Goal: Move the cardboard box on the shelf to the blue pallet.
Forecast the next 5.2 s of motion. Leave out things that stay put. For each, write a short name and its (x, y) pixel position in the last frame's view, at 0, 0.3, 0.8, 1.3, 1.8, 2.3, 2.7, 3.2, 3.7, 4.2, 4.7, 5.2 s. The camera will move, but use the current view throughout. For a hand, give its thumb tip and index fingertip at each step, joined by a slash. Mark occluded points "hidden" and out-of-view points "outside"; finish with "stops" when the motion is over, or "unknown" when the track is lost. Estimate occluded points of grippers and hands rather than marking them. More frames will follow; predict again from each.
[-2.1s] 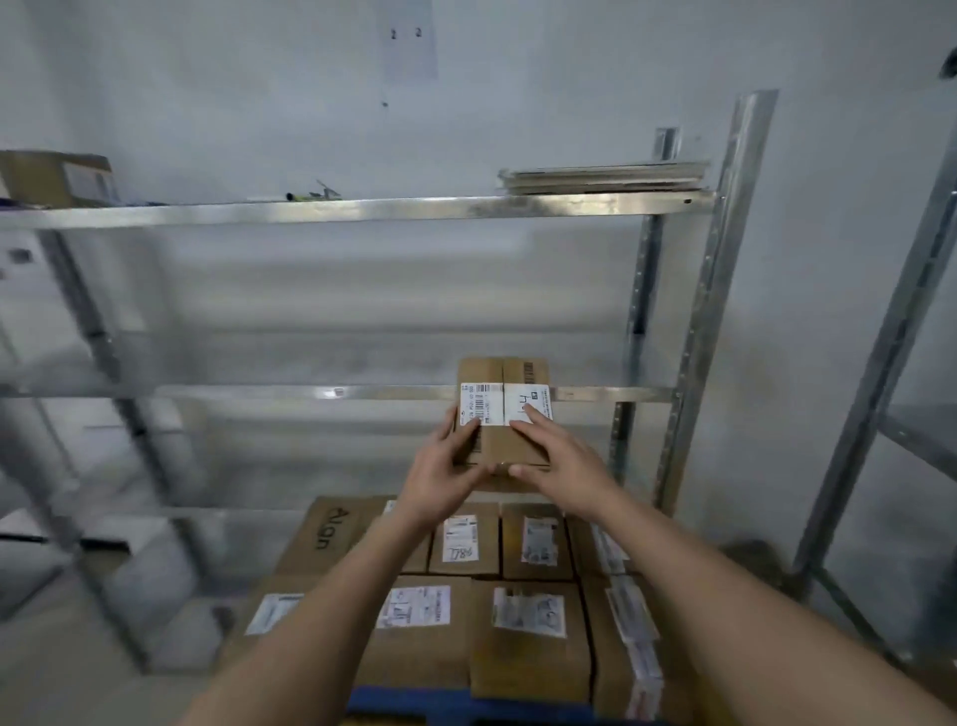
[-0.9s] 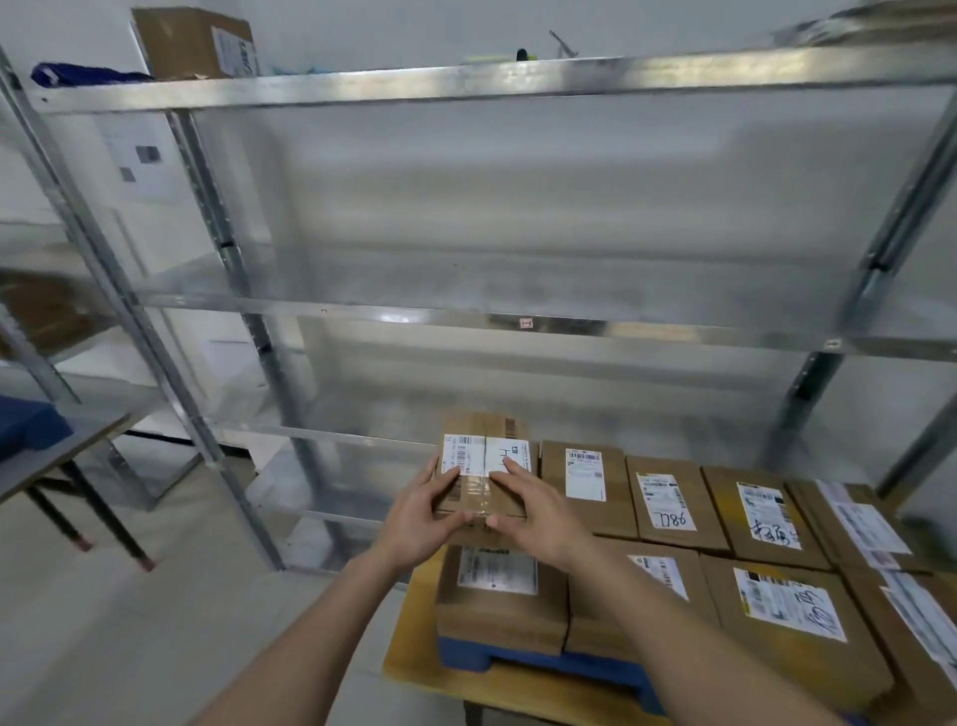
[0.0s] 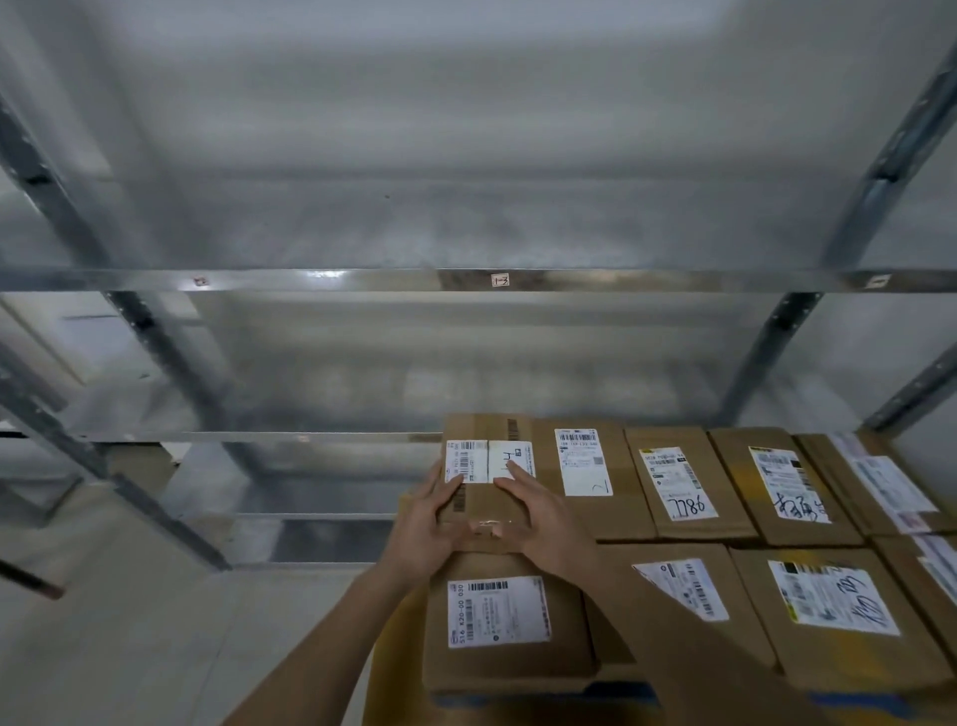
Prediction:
left hand: (483, 520)/(473, 464) (481, 507)/(472, 451) (486, 511)/(472, 453) (485, 487)/(465, 440) (613, 471)/(595, 407) outside outside outside outside outside outside outside
right hand: (493, 523)/(496, 471) (493, 512)/(495, 463) (496, 514)/(497, 465) (515, 505)/(519, 449) (676, 493)/(691, 419) outside outside unknown

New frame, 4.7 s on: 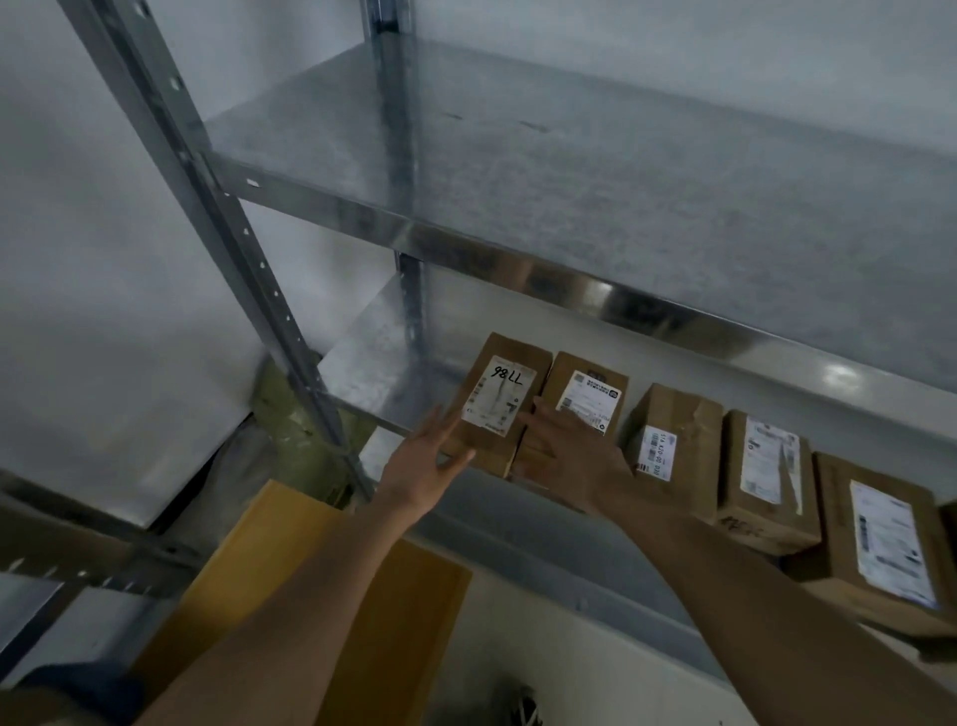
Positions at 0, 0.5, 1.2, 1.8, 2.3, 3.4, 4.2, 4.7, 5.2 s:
small cardboard box marked 98LL: (496, 401) (499, 398) (451, 387) (448, 387) (427, 381) hidden hidden hidden hidden
left hand: (478, 445)/(469, 399) (492, 434)/(486, 395) (442, 419)/(425, 385) (431, 440)/(430, 388) (417, 450)/(403, 389) unknown
right hand: (518, 466)/(520, 406) (518, 439)/(518, 388) (456, 449)/(461, 388) (443, 450)/(454, 387) (434, 452)/(434, 384) unknown

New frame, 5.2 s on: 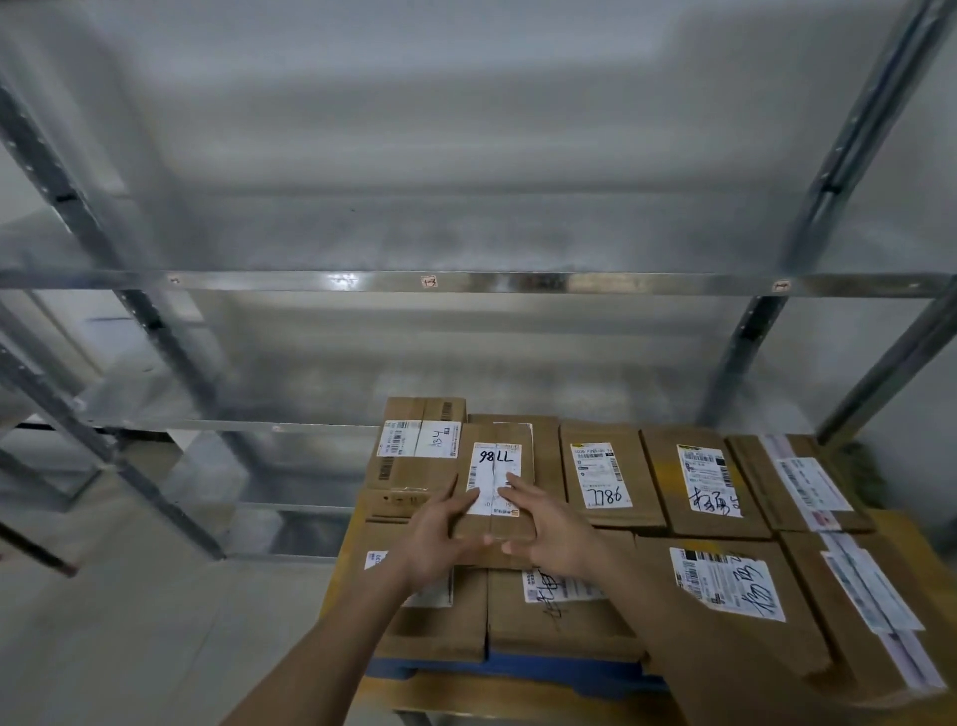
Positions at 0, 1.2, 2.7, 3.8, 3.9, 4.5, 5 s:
small cardboard box marked 98LL: (493, 485) (494, 453) stops
left hand: (495, 538)/(477, 485) (483, 498)/(475, 453) (597, 510)/(579, 439) outside outside outside outside
right hand: (500, 545)/(500, 481) (505, 510)/(503, 454) (692, 560)/(701, 467) outside outside outside outside

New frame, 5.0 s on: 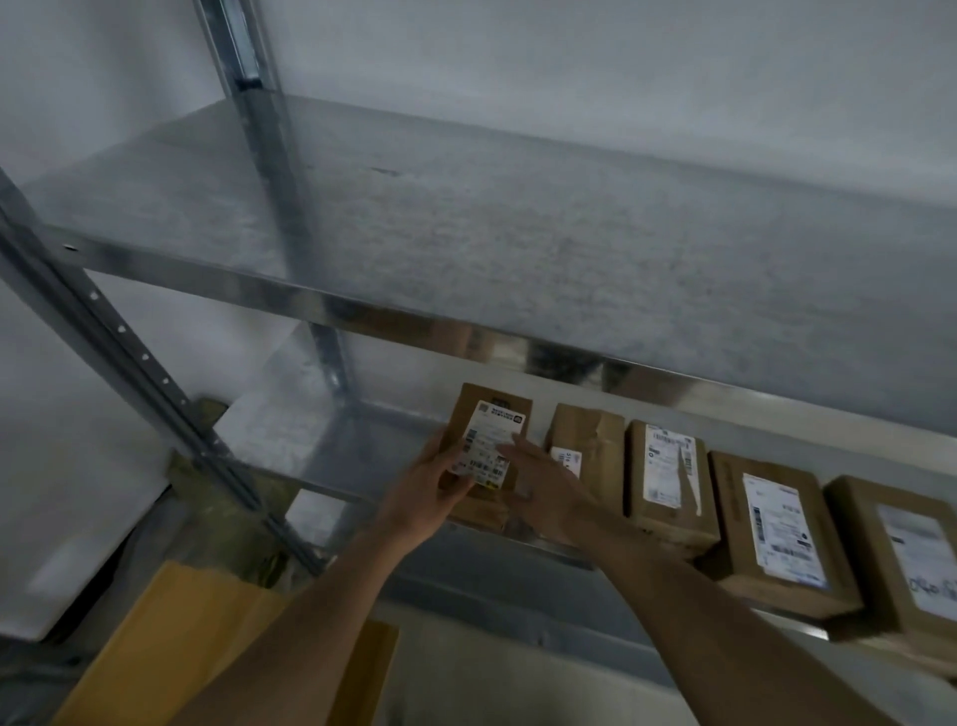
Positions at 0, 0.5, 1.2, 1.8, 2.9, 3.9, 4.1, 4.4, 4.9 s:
small cardboard box with yellow-cornered label: (487, 449) (486, 452) (401, 458) outside hidden hidden hidden hidden hidden
left hand: (480, 477)/(477, 435) (470, 477)/(467, 428) (400, 525)/(375, 458) unknown
right hand: (504, 493)/(502, 441) (485, 494)/(485, 435) (410, 539)/(401, 451) unknown

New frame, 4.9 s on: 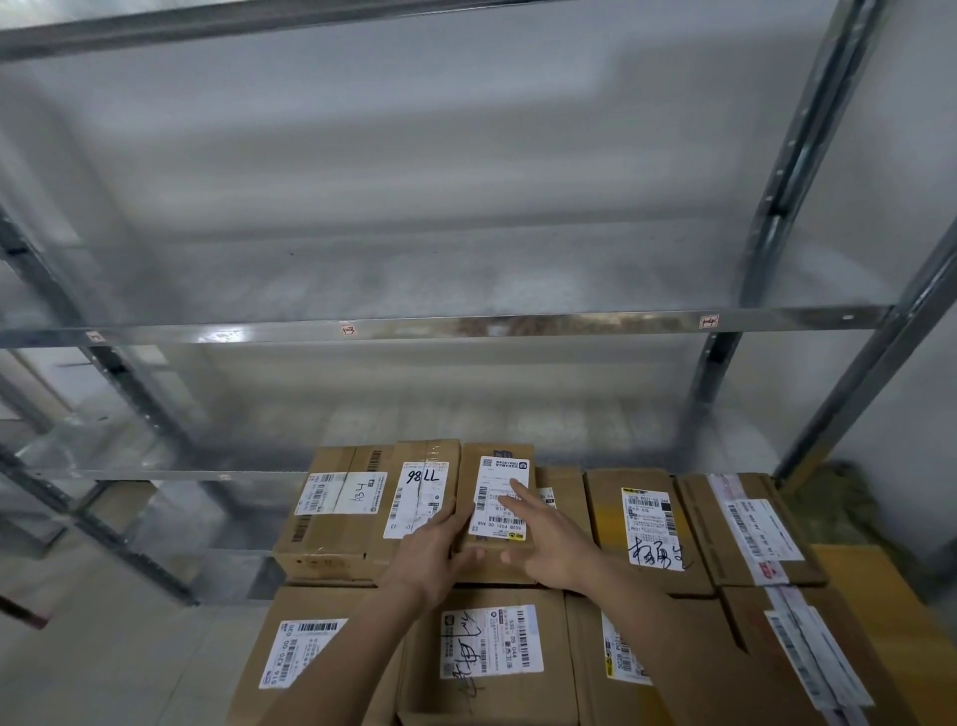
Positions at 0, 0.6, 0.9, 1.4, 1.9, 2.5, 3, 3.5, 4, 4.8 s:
left hand: (483, 544)/(473, 494) (484, 544)/(468, 495) (497, 557)/(485, 502) outside/(735, 594) unknown
right hand: (502, 552)/(499, 488) (514, 559)/(513, 491) (562, 588)/(564, 504) outside unknown

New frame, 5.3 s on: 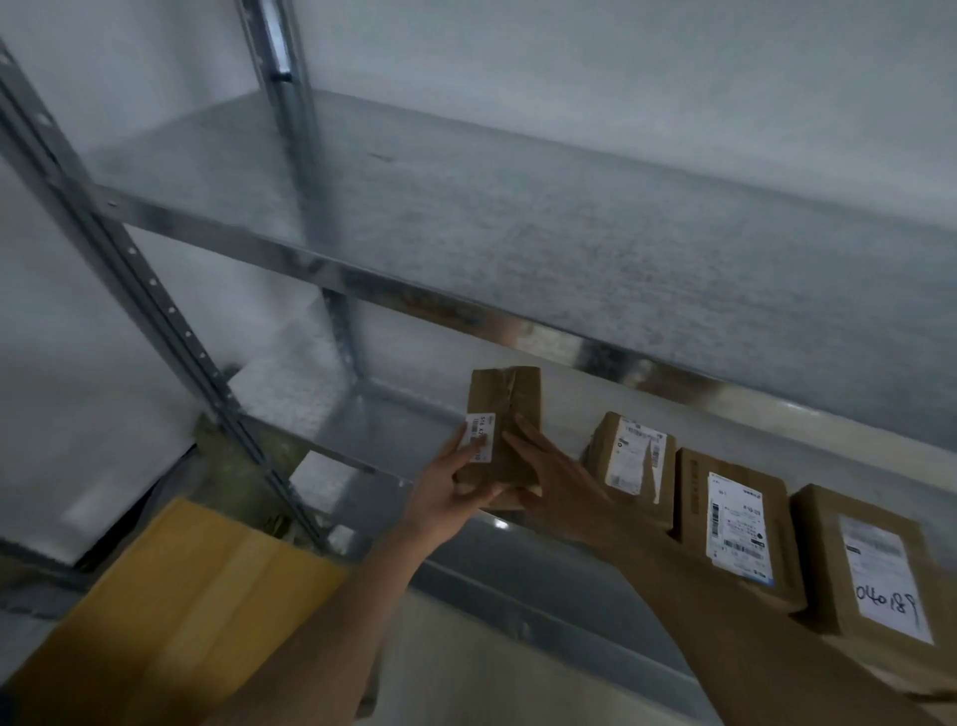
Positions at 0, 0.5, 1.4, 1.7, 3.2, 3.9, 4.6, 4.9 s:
taped cardboard box with small label: (502, 431) (325, 538) hidden hidden hidden hidden hidden hidden
left hand: (504, 485)/(494, 441) (340, 665)/(282, 573) unknown
right hand: (511, 492)/(507, 425) (357, 677)/(315, 543) unknown

